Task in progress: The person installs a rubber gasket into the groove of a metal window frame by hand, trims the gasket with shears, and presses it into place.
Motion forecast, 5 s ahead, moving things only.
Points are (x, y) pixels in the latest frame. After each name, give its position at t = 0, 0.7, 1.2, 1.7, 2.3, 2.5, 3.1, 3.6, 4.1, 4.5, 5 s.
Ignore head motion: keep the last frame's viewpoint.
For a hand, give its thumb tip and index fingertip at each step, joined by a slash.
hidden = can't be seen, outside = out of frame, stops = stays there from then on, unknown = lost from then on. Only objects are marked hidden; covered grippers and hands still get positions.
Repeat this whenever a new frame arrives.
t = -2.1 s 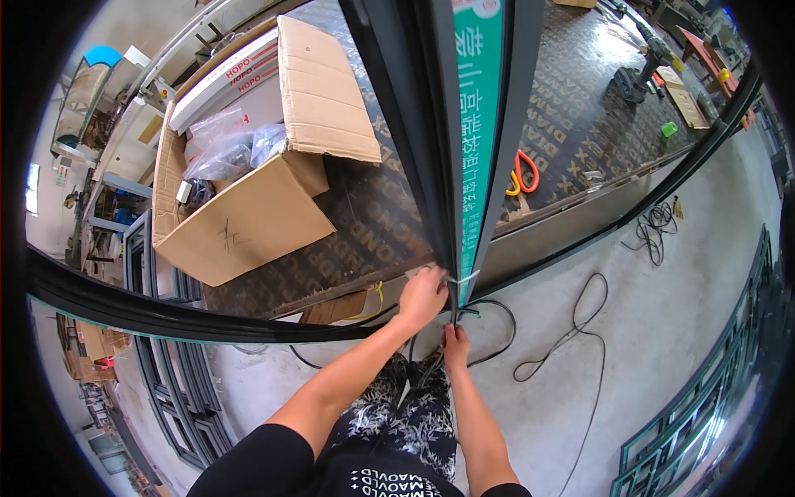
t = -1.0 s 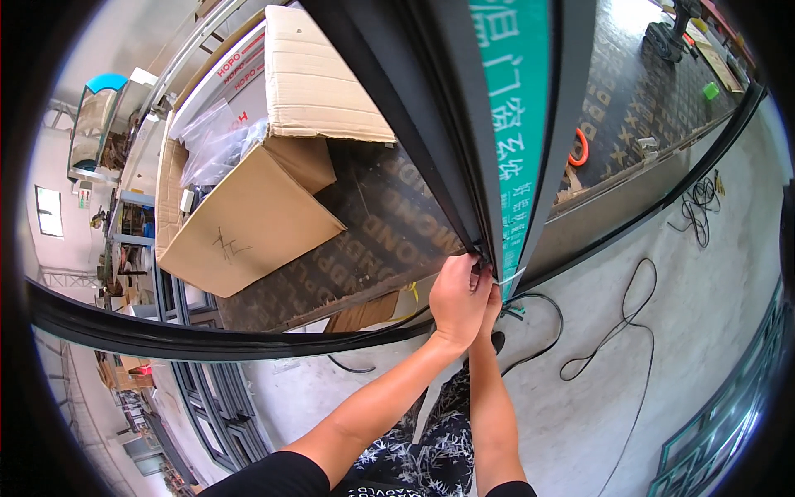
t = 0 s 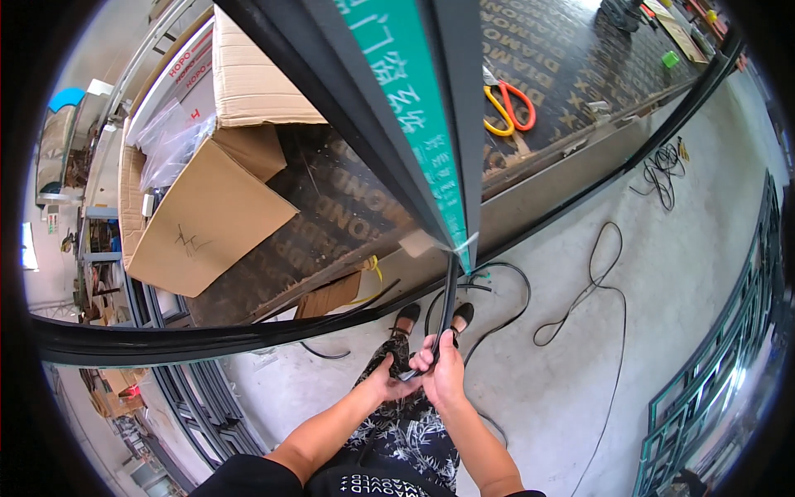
long black rubber gasket: (443, 326) (483, 405) (507, 321) (460, 294) (456, 288) (459, 294) (440, 247) (429, 224) (436, 246) (266, 229) hidden
left hand: (391, 351)/(411, 369) (410, 302)/(410, 314) (461, 385)/(460, 400) (393, 293)/(399, 291) (408, 286)/(414, 286) (405, 284)/(412, 283) (408, 256)/(405, 241) (431, 232)/(420, 224) (420, 222)/(414, 228) unknown
right hand: (455, 331)/(429, 344) (599, 440)/(609, 445) (494, 322)/(472, 327) (452, 310)/(461, 318) (450, 294)/(458, 299) (454, 305)/(462, 311) (432, 247)/(439, 252) (425, 241)/(426, 238) (430, 261)/(443, 255) (404, 265)/(456, 185) unknown

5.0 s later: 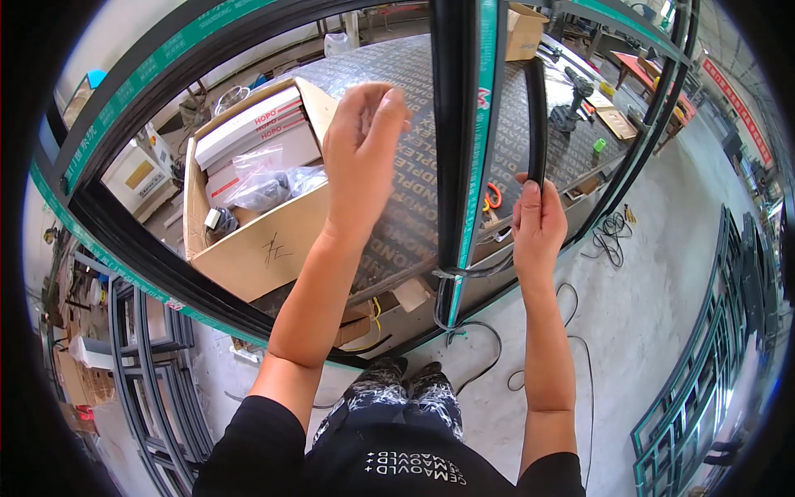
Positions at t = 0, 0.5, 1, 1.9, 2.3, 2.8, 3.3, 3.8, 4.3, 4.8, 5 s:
long black rubber gasket: (537, 162) (501, 178) (513, 141) (461, 96) (462, 96) (459, 93) (461, 92) (457, 90) (455, 94) (444, 124) (447, 123)
left hand: (400, 96)/(404, 93) (373, 73)/(370, 65) (449, 50)/(452, 51) (460, 36)/(467, 43) (474, 40)/(479, 41) (471, 33)/(477, 41) (465, 30)/(475, 42) (460, 32)/(471, 45) (460, 42)/(469, 52) (463, 57)/(473, 61) (459, 57)/(470, 62)
right hand: (531, 182)/(517, 178) (516, 208)/(515, 201) (513, 164)/(506, 158) (464, 120)/(452, 135) (462, 119)/(455, 144) (462, 115)/(438, 128) (466, 111)/(440, 125) (452, 112)/(437, 123) (449, 111)/(435, 119) (434, 155)/(414, 164) (438, 154)/(417, 167)

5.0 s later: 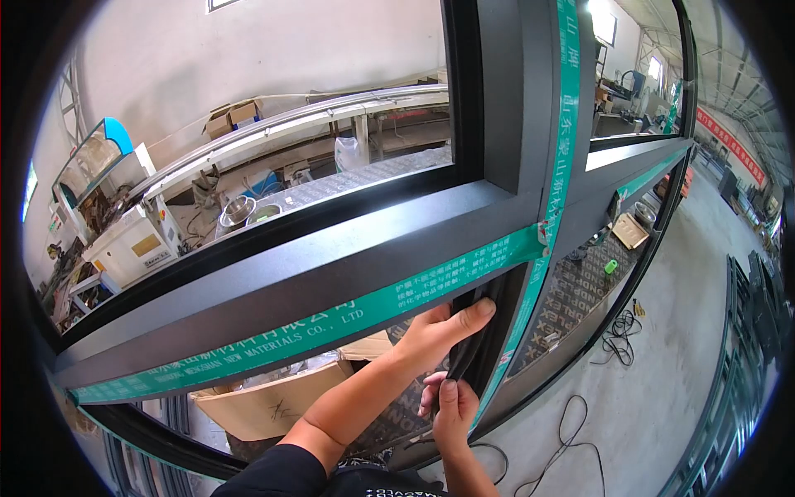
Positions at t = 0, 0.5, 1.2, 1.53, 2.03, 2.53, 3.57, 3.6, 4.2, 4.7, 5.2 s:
long black rubber gasket: (462, 360) (464, 357) (477, 302) (480, 289) (479, 360) (482, 317) (478, 379) (477, 379) (476, 388) (471, 393) (506, 399)
left hand: (483, 306)/(493, 286) (490, 301)/(494, 279) (474, 316)/(467, 319) (479, 298)/(476, 302) (475, 301)/(468, 307) (477, 304)/(473, 314) (470, 306)/(469, 306) (469, 307)/(469, 306) (463, 312)/(468, 307) (446, 309)/(444, 299) (410, 247)/(431, 228)
right hand: (450, 380)/(428, 383) (454, 378)/(435, 373) (448, 370)/(445, 368) (446, 363)/(445, 362) (466, 378)/(455, 369) (464, 368)/(459, 359) (497, 309)/(555, 264) (494, 304)/(554, 260) (491, 294)/(553, 254) (482, 302)/(551, 266) (472, 310)/(535, 274)

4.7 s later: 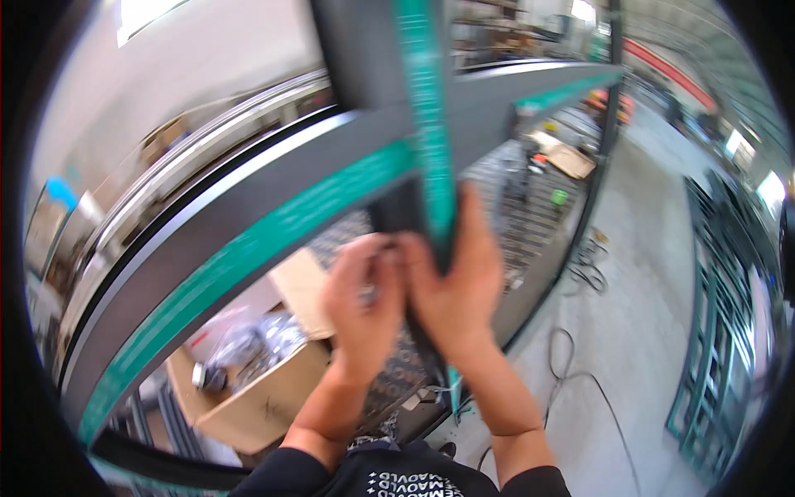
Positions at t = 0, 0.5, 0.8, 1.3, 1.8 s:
long black rubber gasket: (420, 333) (471, 339) (340, 202) (346, 204) (349, 217)
left hand: (376, 255)/(370, 245) (336, 208)/(355, 188) (333, 202)/(353, 186) (336, 207)/(353, 194) (344, 224)/(363, 207)
right hand: (406, 239)/(467, 190) (401, 251)/(456, 203) (403, 246)/(452, 203) (402, 244)/(453, 203) (401, 256)/(454, 207)

